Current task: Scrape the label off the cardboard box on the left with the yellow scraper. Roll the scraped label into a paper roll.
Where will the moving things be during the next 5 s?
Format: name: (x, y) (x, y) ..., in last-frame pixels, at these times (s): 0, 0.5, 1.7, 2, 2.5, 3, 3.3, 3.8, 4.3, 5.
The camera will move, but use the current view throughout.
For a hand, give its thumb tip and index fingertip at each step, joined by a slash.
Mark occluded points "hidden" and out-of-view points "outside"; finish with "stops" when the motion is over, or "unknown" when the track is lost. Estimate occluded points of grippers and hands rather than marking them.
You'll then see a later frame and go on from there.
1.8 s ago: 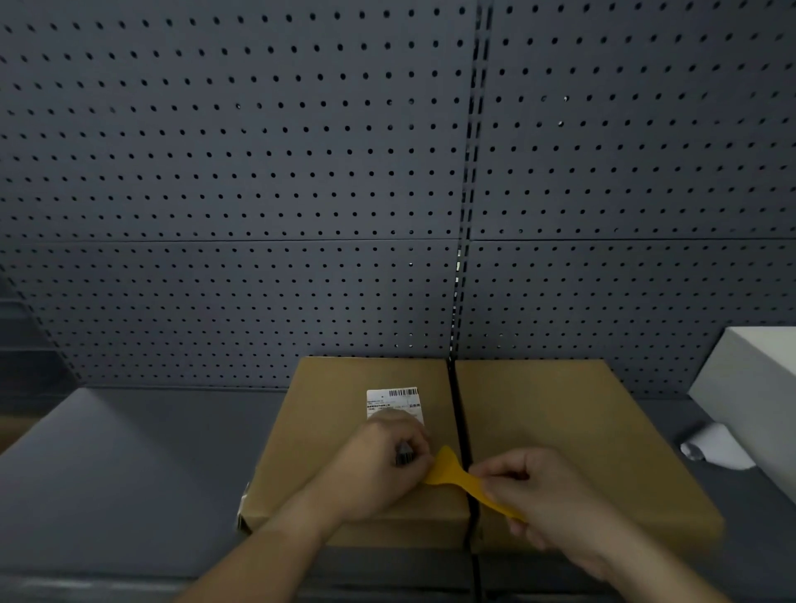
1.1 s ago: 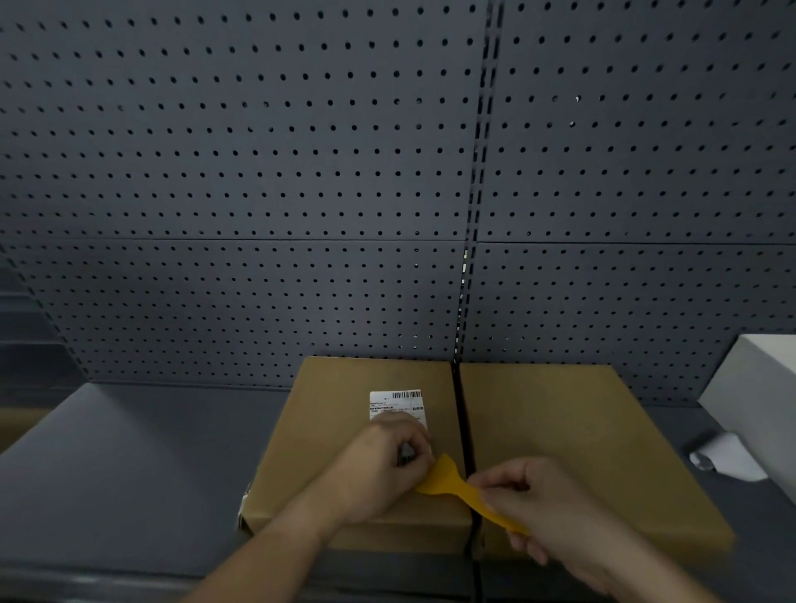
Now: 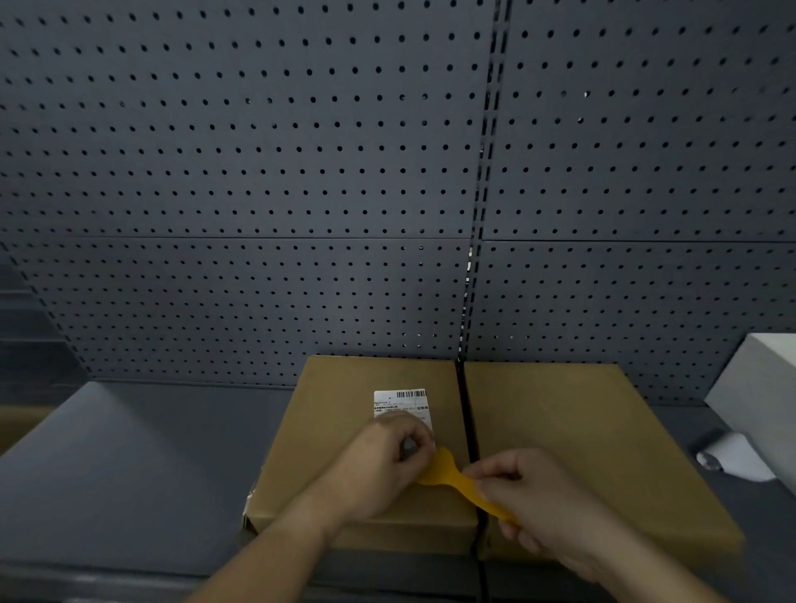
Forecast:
yellow plastic scraper: (466, 485) (464, 485) (458, 479) (456, 477) (460, 479) (703, 430) (677, 447) (650, 457) (655, 463) (655, 463)
left hand: (433, 445)/(433, 453) (433, 443)/(429, 454) (430, 439)/(431, 448) (428, 437)/(430, 446) (428, 434)/(432, 442) (429, 436)/(429, 446) (426, 441)/(430, 446) (420, 465)/(425, 451) (410, 467)/(421, 465) (389, 455)/(387, 456)
right hand: (474, 475)/(462, 472) (471, 472)/(460, 469) (465, 467)/(453, 462) (465, 466)/(453, 463) (468, 464)/(455, 461) (718, 439)/(704, 444) (690, 453)/(682, 455) (659, 460)/(662, 466) (445, 448)/(441, 424) (414, 442)/(419, 448)

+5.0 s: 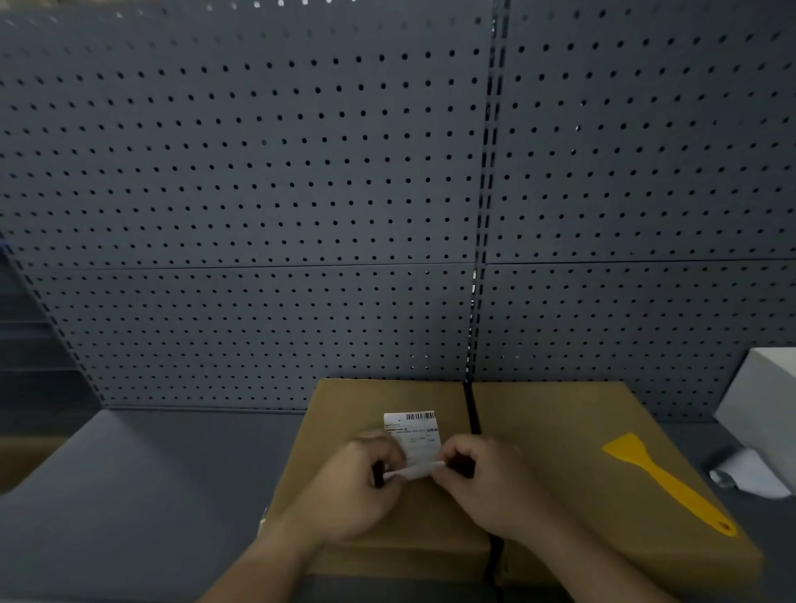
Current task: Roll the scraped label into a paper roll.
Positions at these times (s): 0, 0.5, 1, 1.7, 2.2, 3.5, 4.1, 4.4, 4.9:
white barcode label: (413, 443) (411, 442) (410, 439) (412, 436) (415, 432) (412, 422) stops
left hand: (402, 478)/(401, 479) (399, 475)/(405, 473) (401, 455)/(404, 461) (399, 458)/(417, 447) (402, 442)/(414, 436) (398, 442)/(401, 440) (399, 431)/(390, 442) (400, 431)/(403, 430) (394, 426)/(389, 438)
right hand: (427, 464)/(432, 470) (421, 460)/(428, 469) (422, 467)/(430, 475) (426, 459)/(432, 468) (419, 444)/(428, 454) (423, 433)/(419, 437) (421, 432)/(418, 430) (423, 429)/(420, 432) (425, 428)/(426, 434)

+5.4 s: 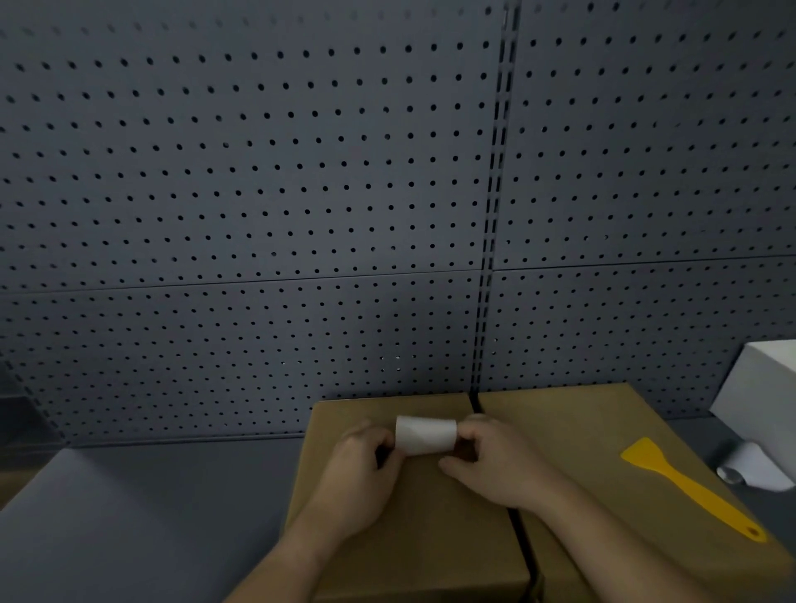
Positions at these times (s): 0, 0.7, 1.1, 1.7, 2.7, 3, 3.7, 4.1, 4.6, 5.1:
white barcode label: (425, 435) (423, 431) (424, 428) (420, 427) (422, 424) (421, 421) (418, 421) stops
left hand: (402, 444)/(397, 461) (400, 442)/(396, 455) (400, 442)/(390, 451) (401, 442)/(394, 455) (396, 434)/(387, 449) (397, 431)/(390, 446) (399, 429)/(402, 438) (401, 429)/(407, 443) (397, 425)/(396, 439) (396, 425)/(397, 436)
right hand: (438, 455)/(440, 451) (440, 442)/(439, 447) (440, 433)/(443, 442) (438, 433)/(451, 451) (436, 435)/(452, 449) (438, 430)/(457, 447) (436, 430)/(444, 440) (436, 423)/(445, 438) (437, 421)/(447, 438) (440, 427)/(445, 438)

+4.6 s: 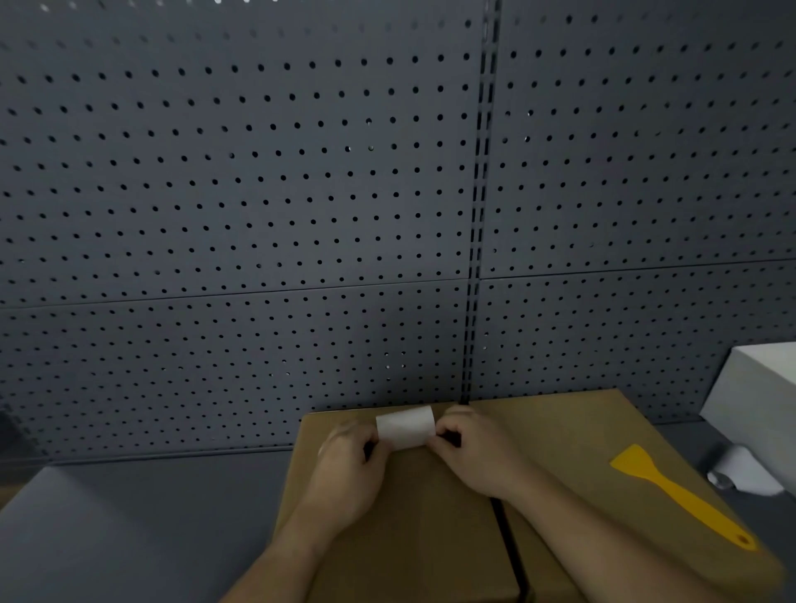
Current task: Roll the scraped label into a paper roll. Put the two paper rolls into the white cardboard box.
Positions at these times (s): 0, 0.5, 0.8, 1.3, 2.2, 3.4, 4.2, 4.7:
white barcode label: (405, 428) (406, 427) (406, 425) (402, 421) (462, 439) outside outside outside
curled white paper roll: (744, 472) (744, 472) (744, 472) (744, 472) (744, 472) hidden (759, 471) outside
left hand: (386, 437)/(385, 451) (385, 437)/(386, 448) (390, 438)/(390, 450) (379, 431)/(388, 439) (426, 420)/(443, 431) (729, 431)/(749, 410) (730, 490)/(759, 451) outside
right hand: (427, 432)/(437, 449) (429, 438)/(435, 449) (429, 429)/(435, 443) (425, 434)/(424, 430) (499, 476)/(507, 404) outside outside outside

